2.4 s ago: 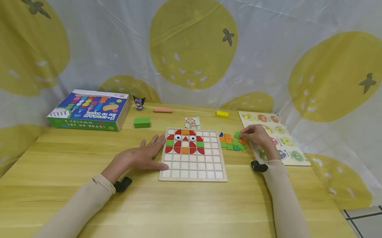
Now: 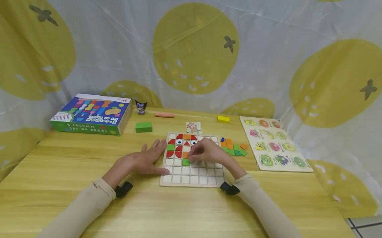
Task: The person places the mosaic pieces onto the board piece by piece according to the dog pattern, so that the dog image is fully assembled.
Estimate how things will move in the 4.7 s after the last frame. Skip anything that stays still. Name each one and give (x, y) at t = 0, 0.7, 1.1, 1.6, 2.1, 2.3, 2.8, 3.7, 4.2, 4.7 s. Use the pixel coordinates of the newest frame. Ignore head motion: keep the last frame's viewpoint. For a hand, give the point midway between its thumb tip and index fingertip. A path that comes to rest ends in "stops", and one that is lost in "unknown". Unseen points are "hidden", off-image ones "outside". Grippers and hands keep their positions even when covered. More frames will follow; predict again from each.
orange square tile: (229, 141) (229, 141) (229, 141) (229, 141) (229, 142) (230, 142) (229, 143) (217, 143) (202, 154) (195, 161)
right hand: (184, 161) (206, 140) (222, 135) (226, 140) (226, 142) (227, 142) (227, 141) (216, 141) (200, 151) (192, 160)

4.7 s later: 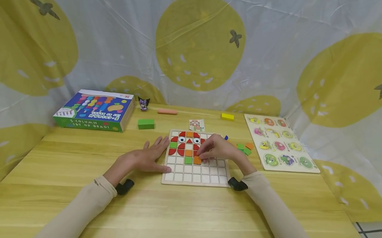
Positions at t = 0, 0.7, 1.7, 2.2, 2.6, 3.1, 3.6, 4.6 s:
orange square tile: (227, 143) (227, 143) (227, 143) (227, 143) (227, 142) (227, 142) (228, 143) (209, 155)
right hand: (194, 158) (194, 159) (225, 141) (225, 144) (224, 144) (225, 143) (225, 143) (207, 153)

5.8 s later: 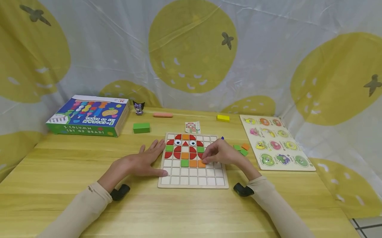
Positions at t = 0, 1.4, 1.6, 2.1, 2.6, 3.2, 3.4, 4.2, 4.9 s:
dark green quarter-circle tile: (238, 153) (238, 153) (237, 153) (237, 152) (235, 153) (214, 162) (211, 163) stops
right hand: (199, 162) (236, 152) (234, 153) (234, 154) (231, 152) (210, 160) (206, 161) (212, 148) (219, 143)

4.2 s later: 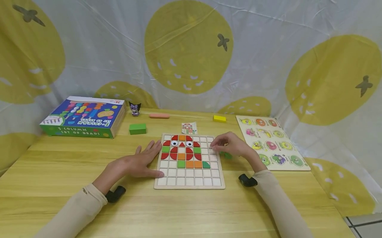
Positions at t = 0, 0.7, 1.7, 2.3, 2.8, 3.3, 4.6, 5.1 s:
blue semicircle tile: hidden (219, 144) (222, 151) (222, 151) (221, 149) (212, 156) (213, 166) (214, 165)
right hand: (208, 149) (216, 144) (220, 152) (220, 153) (220, 149) (212, 156) (210, 166) (217, 157)

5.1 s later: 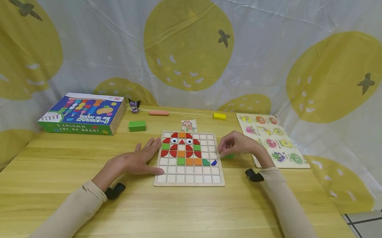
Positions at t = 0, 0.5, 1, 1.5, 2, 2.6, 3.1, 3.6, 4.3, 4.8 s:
green square tile: (223, 155) (223, 155) (223, 155) (224, 154) (216, 151) (192, 164) (181, 169) stops
right hand: (216, 155) (222, 155) (222, 157) (223, 153) (215, 150) (189, 162) (178, 167) (179, 167) (217, 154) (226, 152)

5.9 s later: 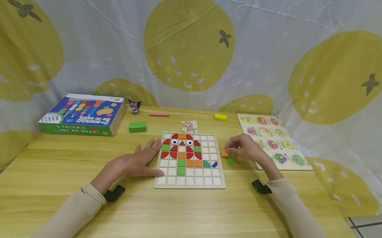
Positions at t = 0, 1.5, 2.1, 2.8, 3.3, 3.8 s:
orange square tile: (225, 153) (189, 171) stops
right hand: (222, 151) (187, 171) (188, 172) (222, 145) (239, 145) (241, 148)

